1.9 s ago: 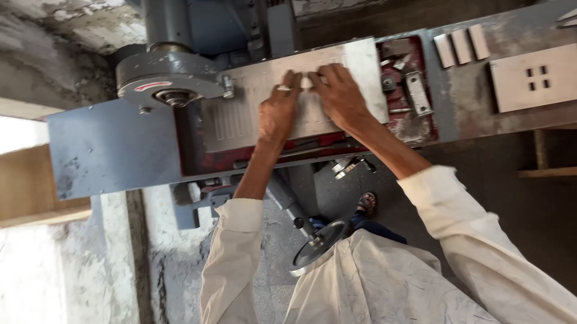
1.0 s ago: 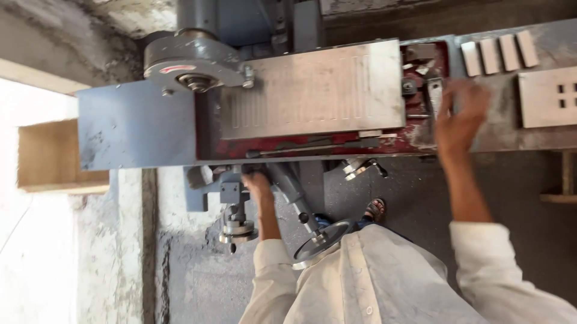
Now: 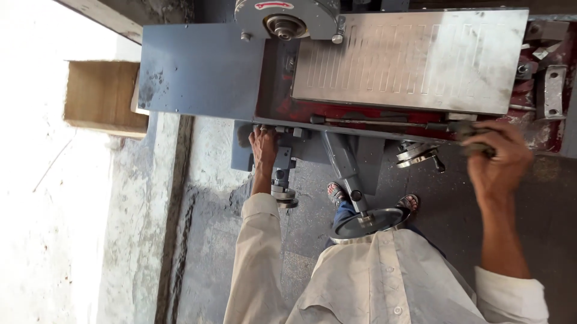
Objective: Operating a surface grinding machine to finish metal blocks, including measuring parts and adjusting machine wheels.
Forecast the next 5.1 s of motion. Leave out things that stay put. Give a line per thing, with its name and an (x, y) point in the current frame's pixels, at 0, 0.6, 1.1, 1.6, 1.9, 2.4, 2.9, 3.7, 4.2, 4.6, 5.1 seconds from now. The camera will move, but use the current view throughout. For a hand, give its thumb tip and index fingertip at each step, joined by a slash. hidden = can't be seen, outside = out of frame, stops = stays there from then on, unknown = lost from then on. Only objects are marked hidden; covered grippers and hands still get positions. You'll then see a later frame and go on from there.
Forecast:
small rectangular metal block: outside outside outside outside outside outside outside (549, 56) (459, 106) (436, 120) (444, 130)
dark cloth rag: (476, 140) (548, 136) (559, 139) (548, 76) (400, 50) (305, 168) (308, 134) (312, 130) (316, 126) stops
red-handled paintbrush: (252, 135) (456, 89) (354, 80) (235, 113) (241, 147) (270, 115) stops
left hand: (271, 135)/(275, 128) (425, 87)/(422, 88) (309, 114)/(316, 90) (234, 118)/(231, 109) (246, 147)/(248, 146) (292, 162)/(298, 155) (311, 137)/(311, 129) (330, 129)/(326, 125) (451, 107)/(439, 83) (430, 108)/(417, 86) (431, 155)/(441, 116)
right hand: (480, 134)/(470, 140) (533, 142)/(537, 137) (537, 153)/(539, 141) (520, 75)/(530, 63) (373, 54)/(368, 34) (307, 176)/(301, 159) outside (538, 75)/(550, 69) (445, 123)/(462, 94) (431, 139)/(442, 107) (428, 147)/(452, 107)

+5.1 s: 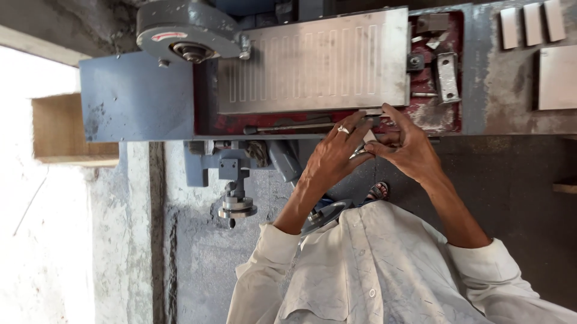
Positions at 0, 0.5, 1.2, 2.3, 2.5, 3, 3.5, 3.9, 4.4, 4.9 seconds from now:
small rectangular metal block: (369, 137) (396, 99) (459, 119) (351, 134) (349, 131) (339, 130) (333, 132) (335, 129) (368, 117) (486, 121)
green digital caliper: hidden outside outside (409, 117) (401, 115) (391, 120) (383, 127) (383, 128) (420, 114) outside
left hand: (371, 158)/(371, 120) (378, 132)/(354, 82) (391, 134)/(412, 124) (349, 149)/(334, 107) (350, 151)/(333, 110) (344, 152)/(328, 117) (339, 145)/(325, 119) (340, 144)/(333, 125) (362, 145)/(350, 119) (451, 160)/(443, 114)
right hand: (367, 150)/(385, 107) outside outside (410, 129)/(399, 104) (395, 133)/(399, 110) (388, 136)/(395, 117) (381, 144)/(388, 123) (381, 144)/(387, 125) (411, 126)/(421, 110) outside

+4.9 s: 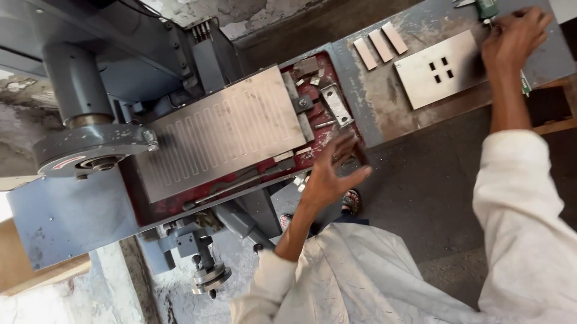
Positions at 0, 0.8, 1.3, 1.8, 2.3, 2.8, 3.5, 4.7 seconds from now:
small rectangular metal block: (359, 153) (442, 66) (444, 68) (444, 68) (443, 68) outside (446, 31) (442, 44)
left hand: (369, 174)/(349, 134) (421, 109)/(420, 44) (423, 106)/(421, 49) (419, 102)/(420, 49) (421, 103)/(420, 51) (422, 100)/(419, 46) (424, 105)/(419, 48) (424, 108)/(418, 52)
right hand: (500, 33)/(502, 26) (443, 68)/(450, 65) (453, 73)/(455, 75) (454, 73)/(454, 78) (443, 72)/(448, 76) (454, 8)/(455, 11) (443, 42)/(452, 13) (439, 50)/(448, 29)

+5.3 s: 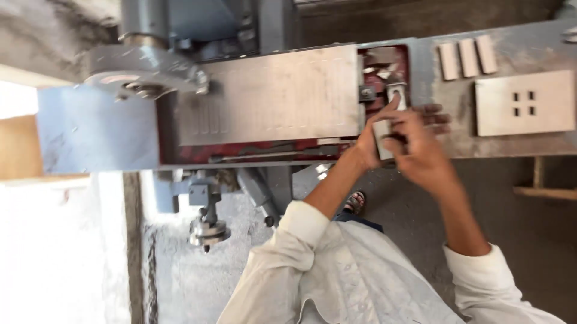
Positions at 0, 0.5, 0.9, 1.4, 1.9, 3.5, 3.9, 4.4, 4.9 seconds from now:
small rectangular metal block: (383, 140) (273, 174) (272, 134) (260, 67) (257, 74) hidden hidden hidden hidden
long metal lever handle: (270, 155) (270, 155) (270, 155) (270, 155) (270, 155) hidden (334, 167) stops
small chrome handwheel with dial: (209, 235) (209, 235) (209, 235) (211, 222) (215, 223) (211, 212) (208, 215) stops
small chrome handwheel with black crank: (325, 171) (325, 171) (325, 171) (325, 171) (325, 171) (325, 171) (318, 161) (317, 159) (313, 164)
left hand: (392, 96)/(423, 112) (252, 141)/(288, 126) (168, 166)/(181, 149) (232, 216)/(200, 225) (241, 220)/(201, 226) (233, 215)/(196, 211) (231, 220)/(193, 214) stops
right hand: (385, 141)/(390, 113) (288, 189)/(275, 176) (294, 150)/(277, 138) (265, 81)/(263, 61) (263, 81)/(260, 68) unknown

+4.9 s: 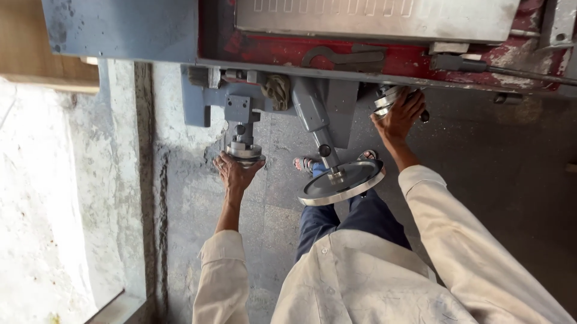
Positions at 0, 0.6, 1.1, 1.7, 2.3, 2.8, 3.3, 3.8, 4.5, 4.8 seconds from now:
small chrome handwheel with dial: (243, 155) (243, 156) (243, 156) (246, 159) (257, 155) (288, 160) (315, 162) (307, 162) (297, 165) (304, 162)
small chrome handwheel with black crank: (390, 101) (392, 101) (393, 101) (470, 113) stops
large chrome-rimmed handwheel: (342, 182) (342, 182) (342, 182) (342, 182) (356, 185) (399, 196) (444, 193) (433, 191) (425, 184) (434, 184)
left hand: (263, 166)/(220, 153) (265, 166)/(221, 154) (265, 167)/(221, 154) (267, 169)/(223, 155) (278, 163)/(230, 151) (265, 164)/(270, 160) (330, 169)/(326, 177) (289, 158)/(302, 164) (278, 170)/(308, 166) (309, 171)/(318, 165)
right hand: (371, 113)/(409, 85) (382, 117)/(412, 83) (386, 117)/(392, 91) (381, 141)/(381, 148) (353, 208)/(357, 221) (367, 218)/(373, 212) (382, 207)/(386, 208) (460, 197)/(466, 198) (442, 191)/(444, 195) (372, 198)/(385, 190)

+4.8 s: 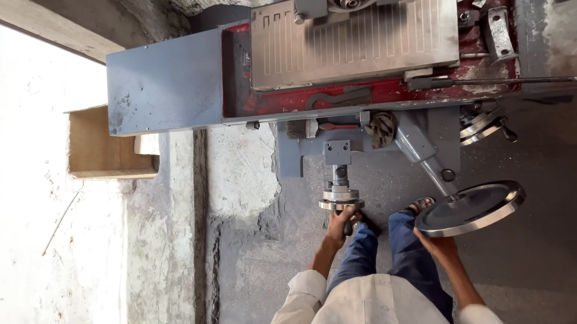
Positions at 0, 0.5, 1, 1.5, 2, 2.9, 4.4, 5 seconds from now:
left hand: (348, 208)/(354, 204) (365, 213)/(372, 206) (364, 211)/(360, 205) (343, 202)/(341, 203) (325, 192)/(336, 194) (323, 196)/(343, 203) (361, 198)/(348, 196) (366, 207)/(363, 204)
right hand: (412, 234)/(423, 226) (495, 204)/(499, 201) (464, 212)/(470, 211) (411, 232)/(419, 241) (474, 205)/(476, 201) (410, 234)/(415, 238) (406, 234)/(410, 239) (439, 211)/(448, 201)

